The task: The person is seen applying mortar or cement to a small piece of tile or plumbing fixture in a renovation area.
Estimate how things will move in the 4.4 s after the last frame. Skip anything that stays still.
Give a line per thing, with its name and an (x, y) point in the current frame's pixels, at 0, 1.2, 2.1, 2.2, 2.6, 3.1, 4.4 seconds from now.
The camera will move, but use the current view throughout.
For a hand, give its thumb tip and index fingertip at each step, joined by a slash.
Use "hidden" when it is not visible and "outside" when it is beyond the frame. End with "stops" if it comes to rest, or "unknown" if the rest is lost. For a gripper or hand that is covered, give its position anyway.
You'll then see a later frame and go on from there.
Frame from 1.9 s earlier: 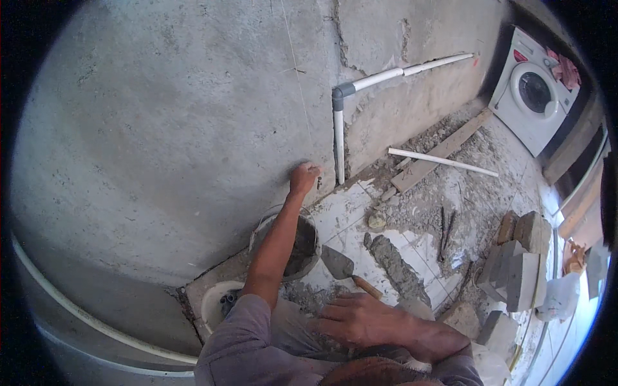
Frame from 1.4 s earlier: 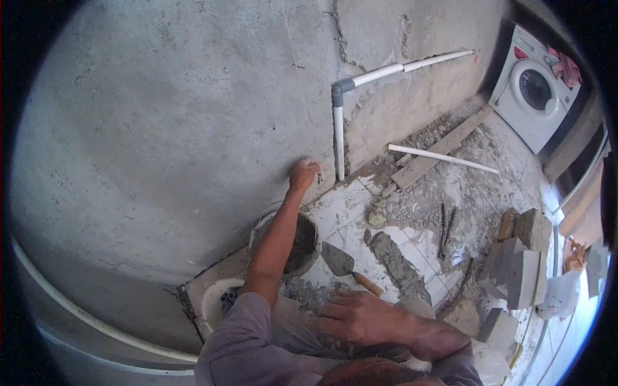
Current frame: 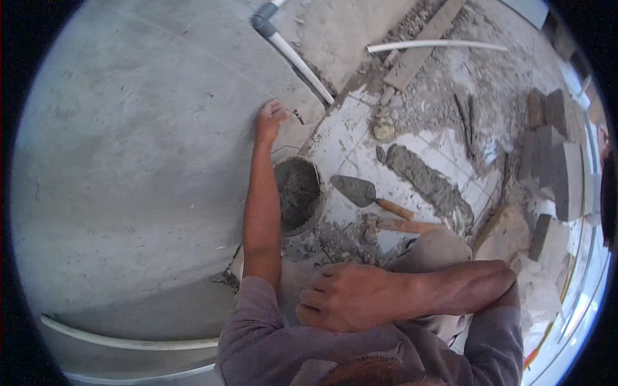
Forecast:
steel trowel with wooden handle: (365, 196) (362, 195) (332, 148) (331, 146) (328, 144) (328, 146) (334, 149)
left hand: (288, 108)/(279, 99) (179, 161)/(167, 145) (132, 130)/(118, 145) (163, 138)/(133, 127) stops
right hand: (326, 318)/(315, 305) (384, 219)/(386, 205) (348, 181)/(349, 165) (347, 179)/(348, 162) (343, 176)/(345, 160) (343, 177)/(344, 160) (338, 179)/(341, 166)

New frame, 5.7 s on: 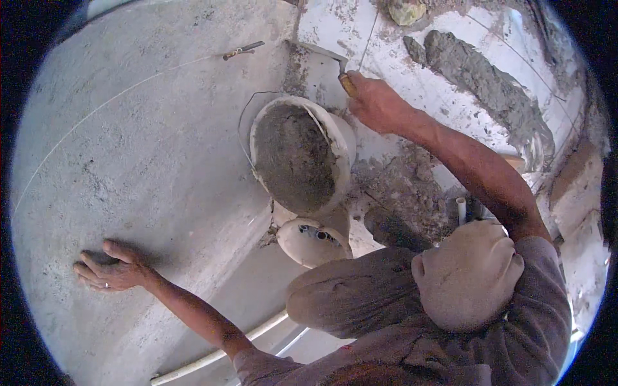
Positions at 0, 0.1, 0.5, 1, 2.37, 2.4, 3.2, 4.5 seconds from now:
steel trowel with wooden handle: (328, 54) (325, 52) (335, 55) (328, 53) (414, 143) (415, 146) (406, 197) (492, 219)
hammer with flat wooden handle: (512, 162) (512, 162) (512, 162) (512, 162) (512, 162) (512, 162) (488, 174) (507, 193)
left hand: (106, 238)/(81, 249) (104, 239)/(80, 249) (104, 240)/(80, 252) (102, 239)/(80, 251) (100, 231)/(82, 235) (100, 233)/(82, 236) (418, 177)/(425, 149) (467, 191)/(486, 172)
right hand: (357, 100)/(351, 77) (359, 106)/(351, 81) (367, 101)/(362, 74) (358, 95)/(352, 69) (438, 193)/(435, 167) (437, 196)/(434, 170) (432, 221)/(422, 207) (509, 216)/(522, 203)

